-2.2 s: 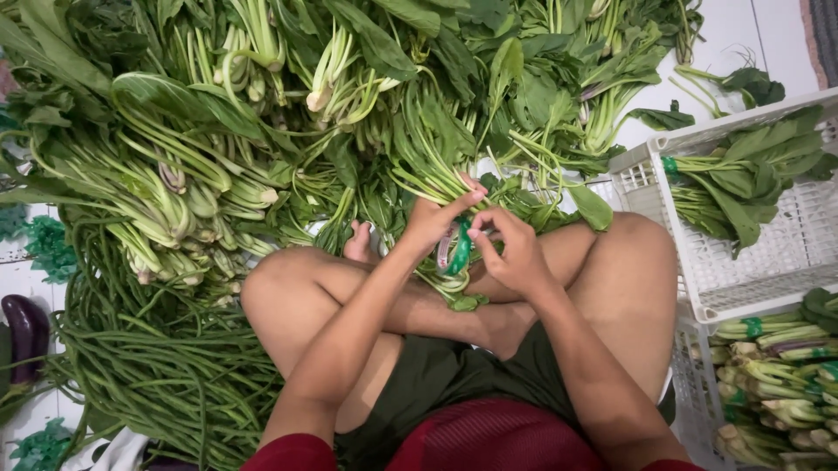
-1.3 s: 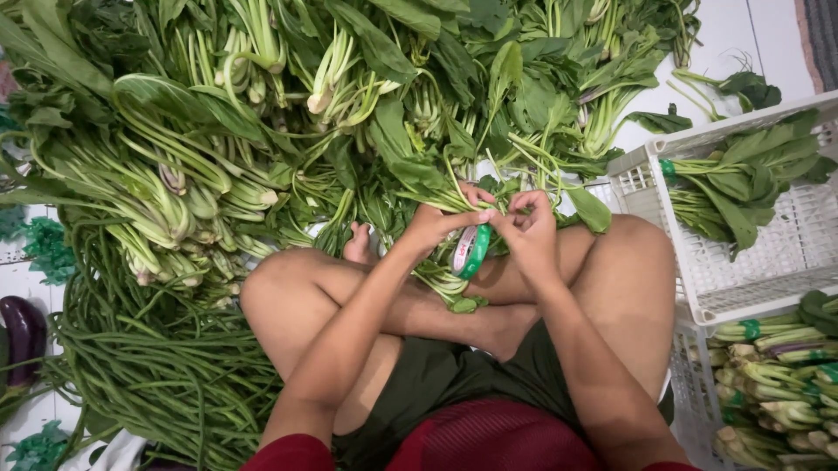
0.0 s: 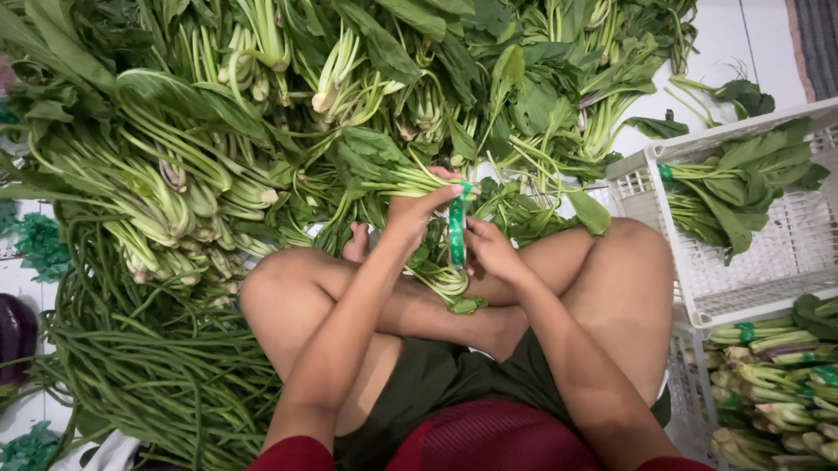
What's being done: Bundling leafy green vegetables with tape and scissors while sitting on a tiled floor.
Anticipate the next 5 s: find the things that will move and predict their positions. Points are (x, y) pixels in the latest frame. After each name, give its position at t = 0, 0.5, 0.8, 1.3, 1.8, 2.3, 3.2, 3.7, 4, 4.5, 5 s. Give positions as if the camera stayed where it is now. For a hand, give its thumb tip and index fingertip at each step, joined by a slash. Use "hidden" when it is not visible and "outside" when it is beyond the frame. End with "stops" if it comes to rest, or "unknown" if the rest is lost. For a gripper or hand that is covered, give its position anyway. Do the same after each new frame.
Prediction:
bundle of leafy greens: (397, 173) (398, 177) (404, 175) (422, 184) (426, 191) (416, 186) (393, 173) (408, 177) (407, 174) (413, 169) (417, 166)
roll of green tape: (457, 235) (460, 228) (471, 210) (485, 190) (496, 183) (507, 188) (460, 222) (472, 235) (464, 235) stops
left hand: (461, 191)/(448, 176) (464, 196)/(453, 184) (463, 202)/(454, 190) (477, 214)/(468, 203) (477, 222)/(471, 214) (474, 211)/(469, 206) (450, 180)/(449, 176) (472, 198)/(469, 183) (473, 198)/(468, 179) (474, 217)/(471, 193) (470, 234)/(466, 198)
right hand: (462, 229)/(452, 234) (468, 215)/(459, 223) (478, 198)/(471, 199) (494, 176)/(489, 186) (511, 165)/(501, 173) (516, 160)/(504, 148) (493, 265)/(478, 264) (490, 200)/(485, 177) (486, 204)/(481, 185) (486, 199)/(482, 181) (486, 195)/(478, 189)

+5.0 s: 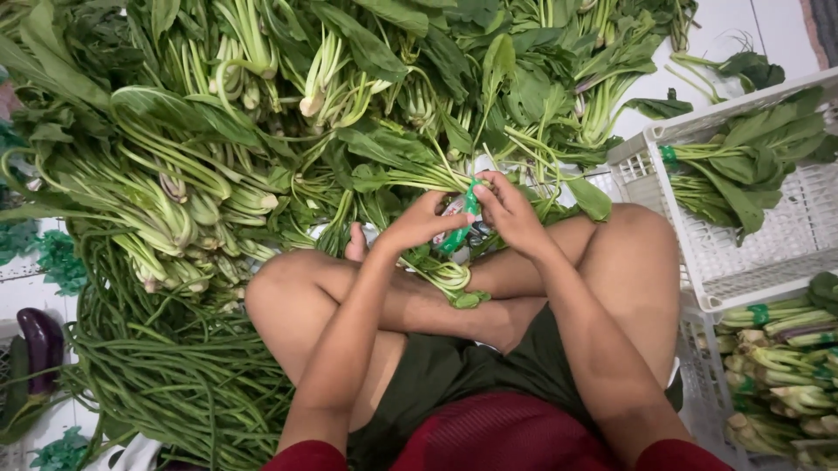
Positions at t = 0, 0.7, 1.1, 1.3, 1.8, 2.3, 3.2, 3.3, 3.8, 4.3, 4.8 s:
bundle of leafy greens: (409, 160) (398, 161) (388, 160) (391, 158) (390, 154) (389, 156) (425, 167) (424, 167) (414, 157) stops
roll of green tape: (457, 230) (444, 227) (442, 221) (443, 219) (441, 217) (427, 218) (467, 235) (464, 235) (442, 225) stops
scissors with black and blue handles: (481, 233) (481, 233) (468, 226) (465, 226) (488, 224) (528, 259) (511, 207) (511, 205) (537, 205) (565, 197) (509, 234)
small leafy plant with curved pale stems: (441, 271) (441, 271) (441, 271) (441, 271) (441, 271) (457, 264) (487, 207) (486, 205) (489, 206) (450, 226) (450, 226)
left hand: (466, 226)/(463, 189) (465, 206)/(467, 199) (446, 202)/(449, 196) (449, 200)/(446, 184) (442, 197)/(441, 183) (434, 195)/(433, 181) (460, 205)/(484, 204) (461, 205)/(486, 201) (436, 200)/(450, 171) (443, 210)/(446, 180) (446, 204)/(451, 181)
right hand: (480, 186)/(472, 181) (475, 183)/(460, 184) (479, 234)/(480, 222) (478, 227)/(476, 224) (502, 241)/(501, 219) (531, 272)/(539, 249) (495, 226)/(517, 175) (496, 227)/(514, 169) (534, 225)/(549, 171) (550, 197)/(560, 172) (516, 246)/(508, 243)

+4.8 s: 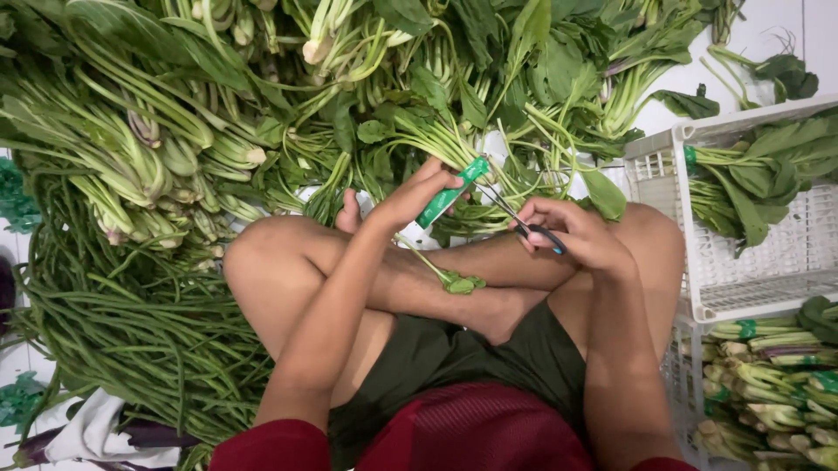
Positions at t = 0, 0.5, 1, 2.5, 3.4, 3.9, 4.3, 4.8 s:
bundle of leafy greens: (427, 128) (428, 129) (432, 132) (512, 156) outside outside outside (818, 159)
roll of green tape: (443, 203) (444, 203) (447, 207) (441, 230) (441, 230) (441, 230) (441, 230) hidden
scissors with black and blue handles: (521, 222) (525, 220) (513, 219) hidden (528, 202) stops
left hand: (457, 182)/(465, 157) (459, 185)/(467, 166) (462, 189)/(472, 168) (521, 267)/(514, 234) (739, 290)/(743, 255) outside (798, 188)/(823, 143) (570, 210)/(579, 177)
right hand: (529, 237)/(519, 232) (534, 235)/(522, 230) (512, 235)/(507, 222) (564, 149)/(507, 153) (830, 228)/outside outside outside (698, 137)/(702, 125)

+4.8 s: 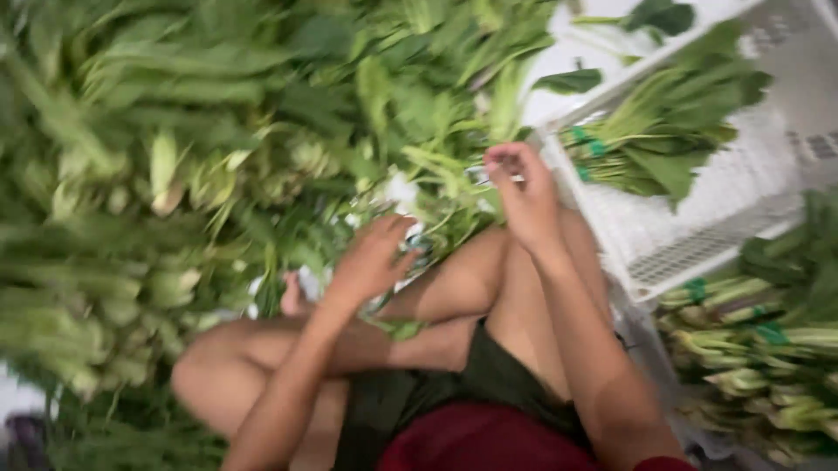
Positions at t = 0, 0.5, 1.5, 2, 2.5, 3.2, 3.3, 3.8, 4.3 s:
scissors with black and blue handles: (412, 249) (391, 237) (336, 250) (336, 250) (336, 250) (336, 250) (336, 252) (285, 232) (290, 255)
small leafy plant with curved pale stems: hidden hidden hidden hidden hidden (368, 268) (369, 266) (340, 255) (404, 205)
left hand: (415, 257)/(415, 224) (369, 300)/(352, 256) (291, 261)/(280, 250) (304, 258)/(295, 243) (360, 291)/(367, 256) (332, 275)/(322, 243) (333, 275)/(337, 246) (275, 238)/(279, 233) (299, 258)/(296, 269)
right hand: (489, 166)/(489, 154) (386, 268)/(377, 240) (345, 253)/(346, 247) (390, 180)/(411, 169) (418, 164)/(433, 167) (388, 279)/(384, 250) (390, 273)/(388, 250) (367, 273)/(371, 251) (412, 198)/(392, 179)

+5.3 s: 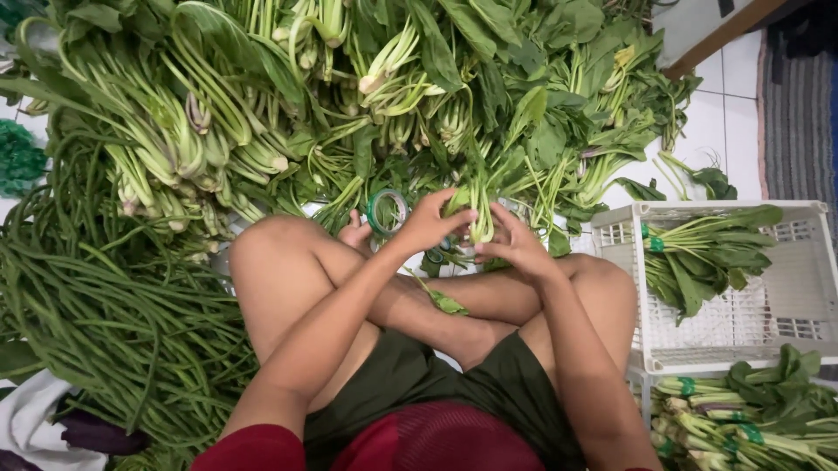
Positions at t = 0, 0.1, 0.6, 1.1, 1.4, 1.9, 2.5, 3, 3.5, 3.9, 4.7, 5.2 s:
small leafy plant with curved pale stems: (477, 207) (476, 205) (489, 192) (541, 180) (481, 192) (471, 193) (471, 192) (472, 192) (470, 199) (472, 200) (480, 208) (482, 211)
left hand: (472, 214)/(470, 203) (468, 204)/(465, 193) (450, 181)/(457, 191) (439, 173)/(440, 146) (461, 192)/(447, 168) (456, 195)/(443, 174) (453, 196)/(439, 163) (461, 188)/(424, 162) (457, 205)/(439, 171) (452, 211)/(437, 184) (458, 204)/(475, 172) (459, 198)/(461, 177)
right hand: (472, 248)/(476, 203) (472, 248)/(472, 207) (493, 220)/(489, 201) (534, 208)/(532, 178) (472, 218)/(467, 204) (481, 219)/(468, 221) (481, 219)/(481, 205) (477, 226)/(476, 210) (481, 228)/(478, 219) (480, 224)/(487, 226) (488, 215)/(485, 216) (501, 213)/(495, 208)

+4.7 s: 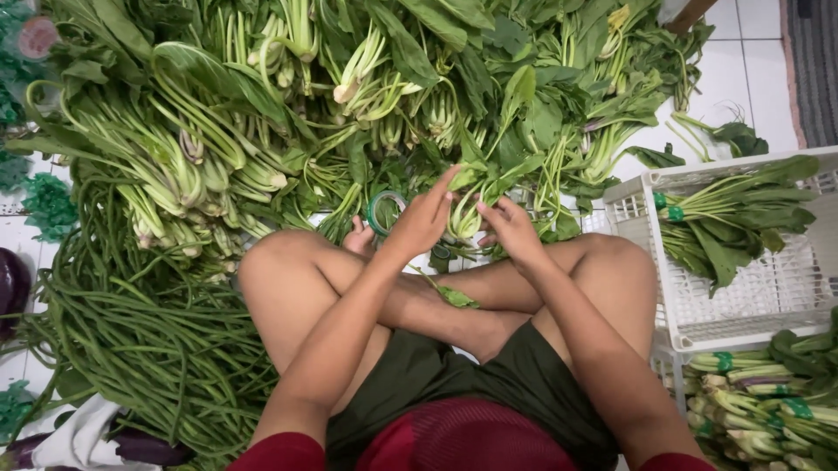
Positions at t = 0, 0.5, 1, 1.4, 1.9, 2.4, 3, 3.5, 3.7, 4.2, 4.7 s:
small leafy plant with curved pale stems: (471, 200) (475, 202) (478, 194) (481, 190) (481, 185) (429, 157) (419, 154) (434, 171) (447, 178) (452, 167) (440, 164)
long leafy green stalks: hidden hidden hidden hidden (539, 211) (539, 211) (557, 187) (540, 231) (531, 214) (476, 202) (488, 199)
left hand: (445, 200)/(457, 165) (446, 194)/(446, 173) (464, 195)/(459, 191) (457, 187)/(442, 182) (470, 208)/(465, 217) (435, 187)/(441, 187) (433, 169)/(427, 188) (422, 167)/(436, 194) (452, 190)/(455, 207) (469, 214)/(460, 219) (455, 204)/(447, 199)
right hand: (482, 205)/(480, 207) (496, 201)/(490, 196) (459, 239)/(469, 212) (462, 227)/(473, 207) (465, 230)/(468, 204) (541, 188)/(544, 182) (562, 176)/(562, 168) (555, 218)/(556, 197) (540, 200)/(534, 185) (487, 228)/(481, 201) (507, 207)/(509, 195)

